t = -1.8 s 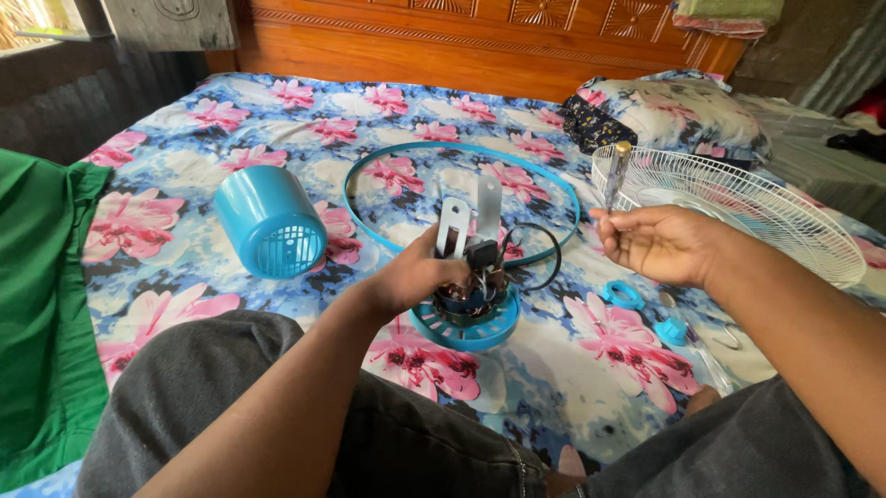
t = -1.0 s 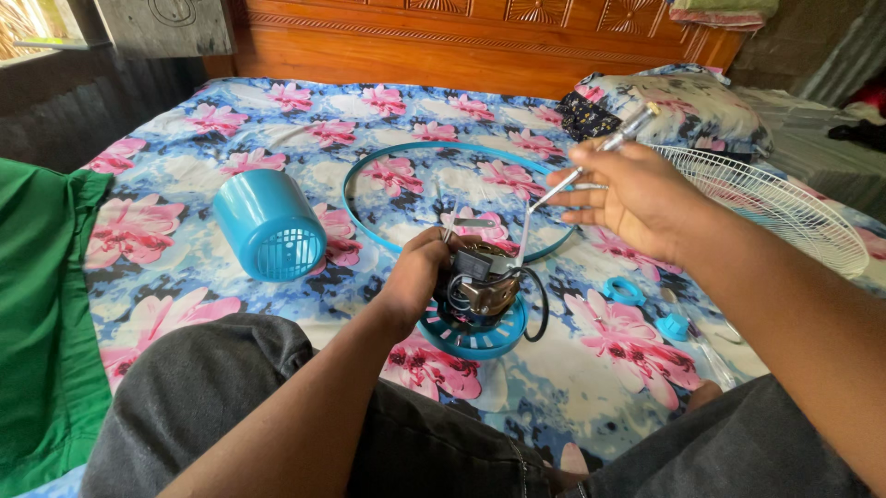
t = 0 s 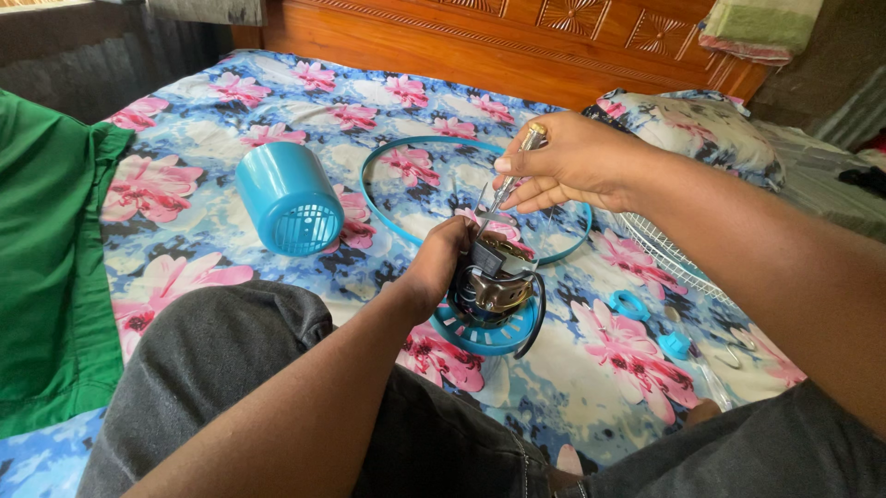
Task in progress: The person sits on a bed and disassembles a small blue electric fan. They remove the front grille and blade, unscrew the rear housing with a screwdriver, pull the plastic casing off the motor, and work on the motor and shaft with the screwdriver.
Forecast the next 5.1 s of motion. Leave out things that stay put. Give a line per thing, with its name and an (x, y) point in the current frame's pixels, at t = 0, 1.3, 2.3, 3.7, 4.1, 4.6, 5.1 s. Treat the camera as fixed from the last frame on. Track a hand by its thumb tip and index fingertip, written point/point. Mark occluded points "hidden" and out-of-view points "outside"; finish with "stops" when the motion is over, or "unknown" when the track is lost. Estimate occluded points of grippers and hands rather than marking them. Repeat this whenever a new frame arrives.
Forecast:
right hand: (502, 160)/(506, 165) (513, 180)/(518, 170) (491, 152)/(492, 140) (487, 154)/(506, 158) (494, 145)/(505, 143) (502, 172)/(485, 136) (494, 166)/(514, 148)

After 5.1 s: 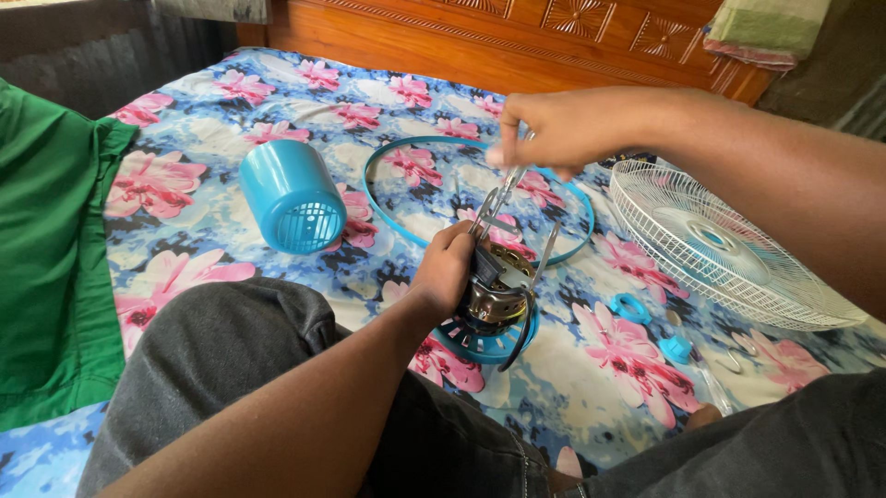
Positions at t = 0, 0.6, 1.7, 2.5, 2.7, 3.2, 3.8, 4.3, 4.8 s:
clear-handled screwdriver: (508, 184) (516, 185) (510, 174) (514, 183) (519, 177) (548, 169) (575, 176) (604, 292) (649, 266)
U-shaped metal bracket: (516, 249) (518, 249) (516, 249) (517, 251) (518, 250) (519, 251) (534, 270) (532, 262) (521, 257)
left hand: (470, 239)/(484, 252) (471, 238)/(484, 254) (472, 239)/(485, 253) (472, 240)/(485, 253) (471, 239)/(484, 253) (473, 241)/(486, 255) (488, 248)/(495, 252) (485, 244)/(492, 250) (476, 241)/(484, 245)
right hand: (500, 167)/(520, 149) (518, 185)/(491, 146) (506, 163)/(495, 137) (517, 155)/(504, 158) (530, 172)/(499, 144) (553, 114)/(549, 122) (567, 98)/(564, 100) (511, 263)/(517, 260) (574, 219)/(579, 226)

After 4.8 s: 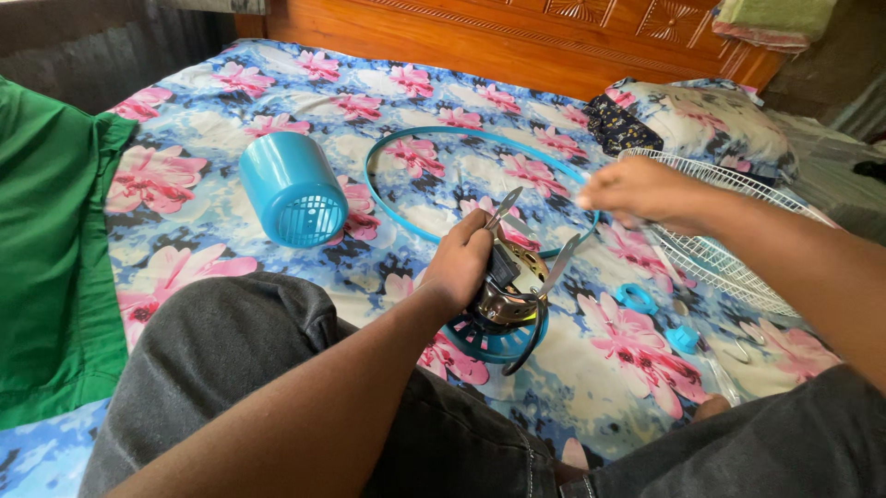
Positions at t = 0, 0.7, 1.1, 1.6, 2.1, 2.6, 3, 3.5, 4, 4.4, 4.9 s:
fan motor with round blue plate: (504, 297) (503, 294) (499, 286) (506, 280) (511, 284) (470, 231) (464, 226) (441, 222) (443, 227) (445, 243) (459, 248)
clear-handled screwdriver: (660, 255) (701, 302) (642, 332) (619, 297) (648, 310) (759, 308) (759, 332) (731, 303) (590, 315) (634, 327) (539, 252)
U-shaped metal bracket: (529, 248) (524, 243) (519, 226) (558, 190) (594, 234) (675, 250) (694, 282) (720, 283) (723, 284) (727, 286) (734, 288)
left hand: (483, 232)/(490, 236) (477, 230)/(487, 236) (469, 225)/(474, 235) (535, 263)/(500, 222) (540, 285)/(517, 233) (441, 186)/(461, 193) (406, 193)/(475, 197) (404, 212)/(433, 186) (396, 220)/(438, 193) (391, 227)/(432, 220) (409, 218)/(456, 224)
right hand: (582, 208)/(587, 215) (603, 267)/(594, 259) (542, 250)/(537, 263) (570, 217)/(567, 230) (605, 258)/(602, 267) (694, 268)/(706, 266) (716, 308)/(727, 305) (711, 246)/(707, 250) (608, 275)/(608, 287) (593, 303)/(598, 311) (551, 251)/(564, 276)

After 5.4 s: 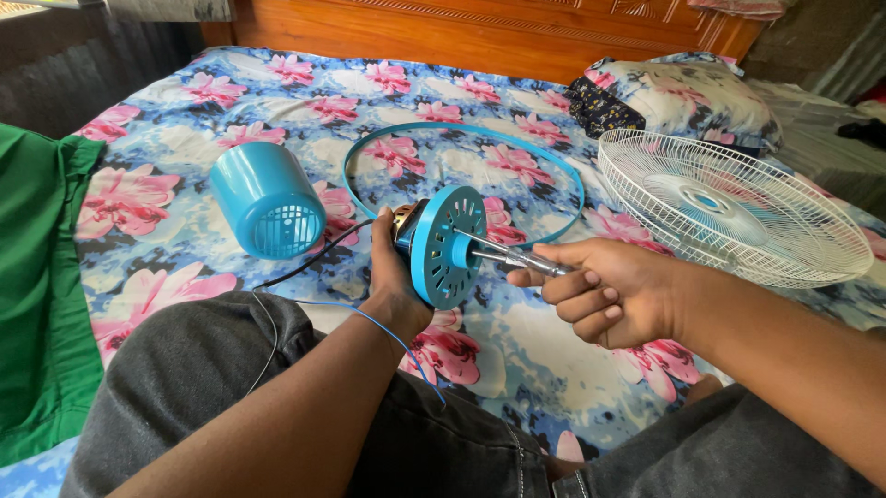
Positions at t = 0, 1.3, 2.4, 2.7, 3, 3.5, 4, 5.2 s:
fan motor with round blue plate: (438, 243) (444, 246) (448, 254) (452, 254) (460, 260) (472, 265) stops
clear-handled screwdriver: (527, 260) (521, 255) (517, 272) (545, 306) (518, 278) (567, 316) (525, 282) (524, 268)
left hand: (381, 206)/(422, 207) (394, 202)/(430, 214) (404, 207)/(429, 225) (410, 208)/(436, 224) (423, 210)/(443, 224) (435, 215)/(451, 235) (441, 217)/(456, 238) (430, 218)/(454, 231)
right hand: (542, 249)/(523, 282) (531, 269)/(542, 279) (528, 285)/(530, 280) (515, 303)/(514, 291) (519, 281)/(521, 299) (512, 295)/(538, 299) (517, 290)/(539, 295) (519, 273)/(516, 254)

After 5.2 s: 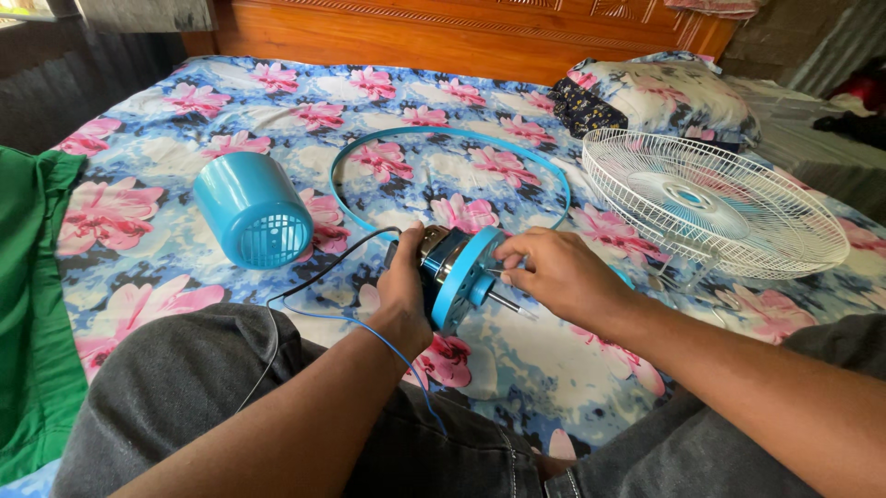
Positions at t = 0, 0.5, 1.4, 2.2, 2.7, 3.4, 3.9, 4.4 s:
fan motor with round blue plate: (457, 273) (453, 271) (422, 254) (415, 250) (419, 252) stops
clear-handled screwdriver: (509, 271) (594, 320) (643, 338) (524, 288) (498, 290) (502, 292) (506, 294) (505, 312)
left hand: (416, 224)/(440, 236) (407, 225)/(437, 232) (361, 237)/(406, 229) (355, 245)/(399, 228) (359, 244)/(407, 232) (359, 241)/(402, 229) (366, 233)/(420, 235) (369, 223)/(411, 222)
right hand: (505, 276)/(502, 258) (523, 267)/(521, 265) (586, 285)/(596, 288) (531, 297)/(520, 283) (503, 281)/(502, 304) (506, 283)/(486, 305) (512, 286)/(491, 306) (501, 299)/(492, 327)

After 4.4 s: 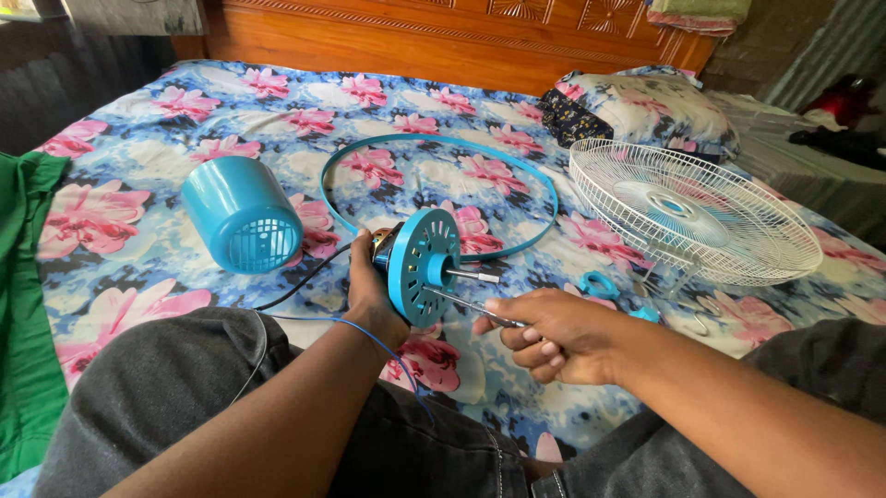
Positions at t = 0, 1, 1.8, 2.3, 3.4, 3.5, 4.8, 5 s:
clear-handled screwdriver: (496, 318) (484, 303) (487, 304) (486, 309) (491, 308) (496, 314) (489, 285) (488, 280)
left hand: (362, 230)/(403, 228) (366, 235)/(397, 235) (373, 230)/(402, 252) (369, 232)/(399, 249) (366, 232)/(403, 237) (365, 235)/(399, 244) (368, 238)/(402, 243) (369, 237)/(416, 238)
right hand: (492, 305)/(483, 333) (497, 306)/(502, 320) (494, 318)/(518, 323) (498, 324)/(515, 327) (502, 318)/(507, 314) (498, 332)/(509, 316) (487, 328)/(499, 315) (468, 302)/(478, 318)

